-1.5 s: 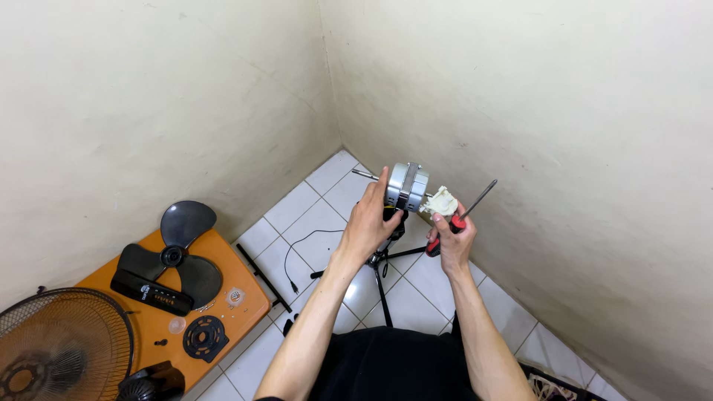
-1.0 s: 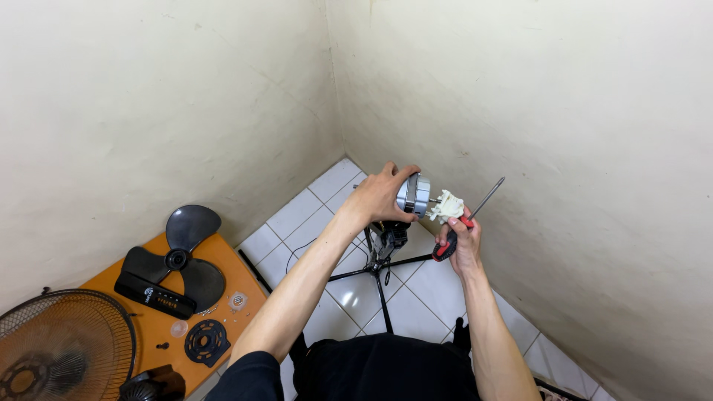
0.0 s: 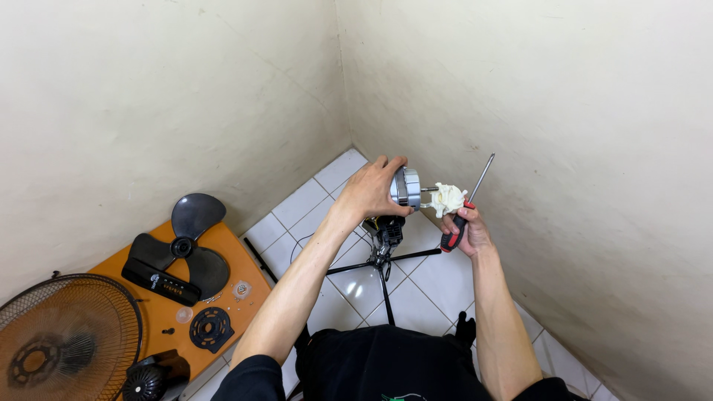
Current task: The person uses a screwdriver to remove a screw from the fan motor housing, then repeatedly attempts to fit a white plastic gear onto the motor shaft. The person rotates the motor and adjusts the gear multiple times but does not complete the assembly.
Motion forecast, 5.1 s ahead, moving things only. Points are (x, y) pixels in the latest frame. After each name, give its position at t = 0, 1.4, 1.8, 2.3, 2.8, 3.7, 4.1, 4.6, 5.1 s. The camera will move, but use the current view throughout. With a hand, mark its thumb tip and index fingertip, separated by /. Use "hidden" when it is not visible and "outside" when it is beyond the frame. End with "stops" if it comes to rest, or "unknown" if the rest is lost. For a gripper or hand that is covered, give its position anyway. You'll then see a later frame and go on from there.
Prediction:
silver fan motor: (403, 188) (403, 176) (385, 189) (380, 192) (383, 194) (390, 190) (406, 188) (400, 188) (397, 193)
white plastic gear assembly: (448, 199) (425, 227) (429, 226) (435, 216) (420, 213) (440, 223) (440, 210) (438, 221) (434, 233)
red and black screwdriver: (467, 207) (451, 239) (449, 241) (459, 233) (445, 226) (463, 234) (461, 225) (459, 237) (457, 236)
left hand: (408, 214)/(403, 163) (410, 187)/(406, 153) (397, 174)/(368, 165) (390, 169)/(358, 171) (392, 170)/(366, 172) (407, 181)/(394, 170) (425, 194)/(425, 167) (404, 199)/(398, 166) (396, 194)/(407, 171)
right hand: (462, 211)/(453, 203) (423, 245)/(434, 218) (423, 243)/(436, 218) (440, 230)/(445, 209) (415, 230)/(422, 201) (441, 237)/(439, 211) (442, 223)/(442, 200) (439, 236)/(439, 209) (445, 249)/(431, 219)

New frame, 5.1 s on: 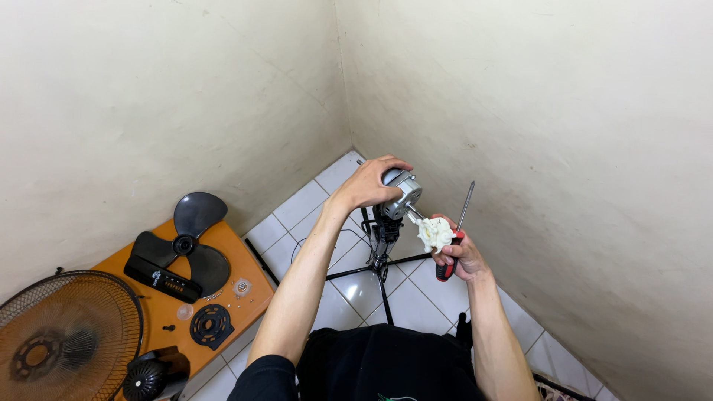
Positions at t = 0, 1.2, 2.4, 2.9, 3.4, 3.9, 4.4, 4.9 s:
silver fan motor: (398, 192) (387, 192) (405, 192) (409, 179) (406, 178) (408, 177) (410, 178) (407, 187)
white plastic gear assembly: (435, 233) (418, 227) (440, 182) (419, 154) (412, 150) (418, 150) (431, 157) (447, 194)
red and black screwdriver: (457, 236) (443, 239) (459, 198) (438, 168) (432, 160) (436, 161) (447, 166) (465, 207)
left hand: (397, 192)/(408, 170) (380, 193)/(402, 174) (376, 186)/(385, 169) (361, 188)/(374, 158) (369, 184)/(371, 161) (368, 183)/(374, 163) (373, 180)/(378, 163) (425, 193)/(397, 165)
right hand: (445, 249)/(431, 219) (412, 245)/(424, 216) (444, 192)/(441, 175) (433, 156)/(418, 153) (425, 147)/(405, 152) (431, 150)/(410, 153) (445, 156)/(433, 155) (461, 197)/(452, 194)

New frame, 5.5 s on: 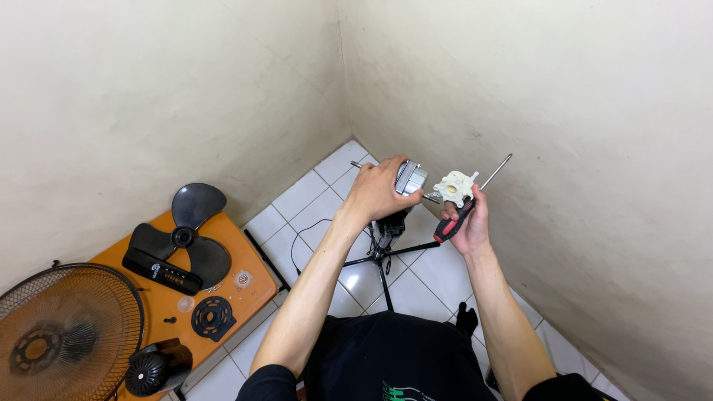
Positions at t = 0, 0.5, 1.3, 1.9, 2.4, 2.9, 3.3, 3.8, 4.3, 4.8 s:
silver fan motor: (407, 179) (402, 179) (393, 184) (391, 184) (390, 184) (388, 181) (376, 181) (385, 172) (396, 167) (398, 166)
white plastic gear assembly: (455, 187) (452, 184) (430, 208) (428, 207) (433, 205) (416, 221) (411, 220) (401, 225) (439, 195) (443, 193)
red and black screwdriver: (470, 202) (468, 199) (454, 224) (452, 224) (458, 222) (443, 236) (442, 219) (427, 227) (464, 208) (468, 206)
left hand: (418, 195)/(404, 160) (413, 195)/(405, 160) (385, 183)/(396, 159) (379, 183)/(394, 158) (379, 183)/(394, 158) (377, 180)/(391, 151) (362, 182)/(378, 156) (395, 171)/(367, 152) (398, 150)/(358, 164) (376, 191)/(376, 166)
right hand: (478, 186)/(457, 185) (475, 182)/(455, 182) (424, 223)/(441, 198) (421, 221)/(440, 199) (433, 217)/(445, 195) (413, 235)/(431, 207) (417, 236)/(417, 204) (398, 241)/(407, 213) (437, 208)/(447, 184) (445, 207)/(451, 180)

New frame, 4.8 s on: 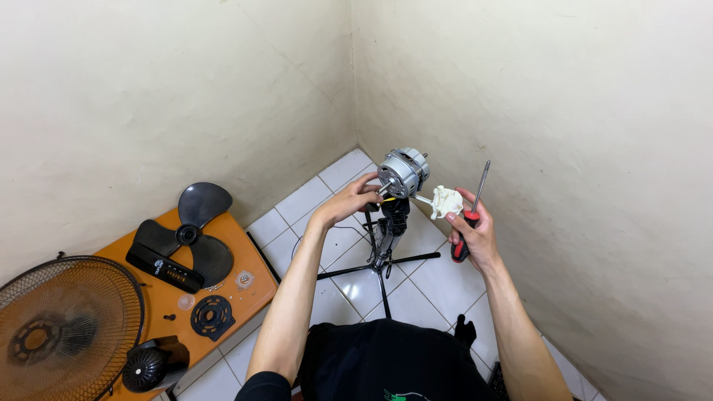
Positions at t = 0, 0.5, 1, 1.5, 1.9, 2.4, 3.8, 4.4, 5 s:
white plastic gear assembly: (447, 202) (447, 207) (445, 226) (444, 232) (436, 223) (433, 227) (450, 233) (383, 224) (383, 224)
red and black screwdriver: (471, 215) (472, 217) (469, 232) (468, 236) (458, 231) (462, 219) (466, 218) (452, 236) (462, 196)
gray capacitor with yellow wires: hidden hidden (423, 211) (413, 213) (439, 196) (438, 206) hidden hidden hidden
left hand: (381, 197)/(382, 173) (383, 194)/(394, 199) (410, 199)/(411, 191) (412, 200)/(407, 199) (389, 191)/(373, 186) (396, 196)/(389, 154) (404, 199)/(378, 163) (399, 204)/(382, 165) (391, 221)/(389, 161)
right hand: (448, 215)/(456, 189) (450, 218)/(453, 194) (447, 240)/(447, 213) (448, 248)/(442, 218) (437, 237)/(439, 209) (451, 201)/(444, 199) (449, 230)/(450, 219) (423, 227)/(435, 230) (436, 188)/(438, 183)

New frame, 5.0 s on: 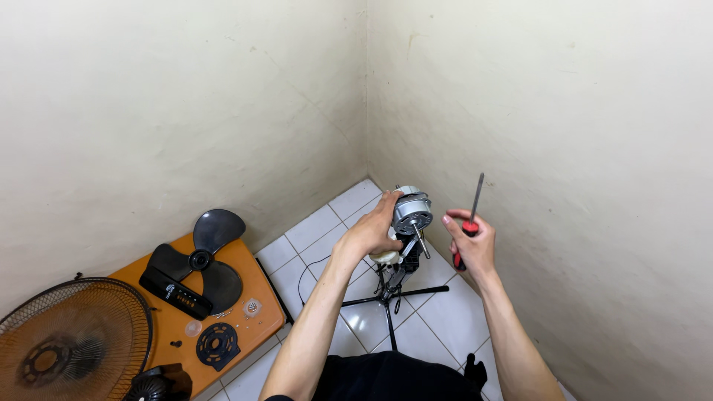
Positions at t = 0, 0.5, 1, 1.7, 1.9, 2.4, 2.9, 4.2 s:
silver fan motor: (411, 209) (407, 209) (409, 203) (405, 218) (407, 218) (412, 222) (404, 225) (382, 217)
white plastic gear assembly: (387, 253) (388, 255) (409, 257) (370, 251) stops
red and black screwdriver: (470, 226) (442, 209) (441, 197) (447, 216) (455, 217) (469, 230) (441, 227) (415, 252)
left hand: (399, 249)/(398, 189) (397, 239)/(379, 196) (420, 262)/(403, 249) (411, 258)/(394, 231) (423, 240)/(391, 197) (417, 246)/(404, 200) (405, 248)/(384, 197) (391, 243)/(369, 188)
right hand: (444, 218)/(446, 212) (416, 222)/(422, 190) (416, 213)/(424, 188) (426, 219)/(427, 212) (436, 214)/(429, 208) (444, 227)/(444, 222) (411, 243)/(414, 207) (404, 252)/(403, 237)

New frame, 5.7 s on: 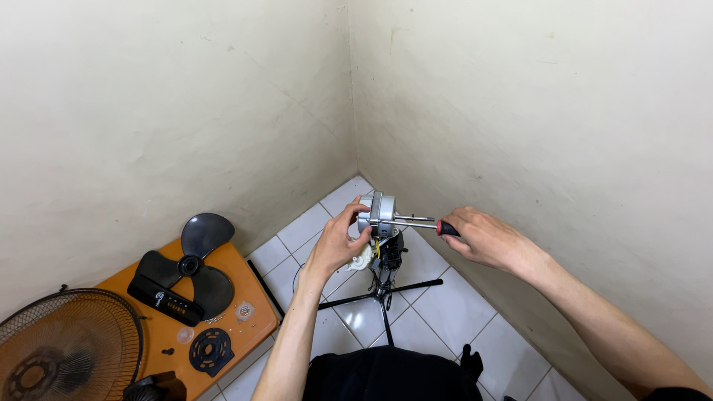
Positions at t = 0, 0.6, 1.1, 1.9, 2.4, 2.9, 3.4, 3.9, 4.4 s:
right hand: (445, 238)/(445, 226) (455, 237)/(456, 220) (452, 240)/(457, 218) (456, 239)/(458, 220) (459, 242)/(458, 223) (457, 241)/(454, 221) stops

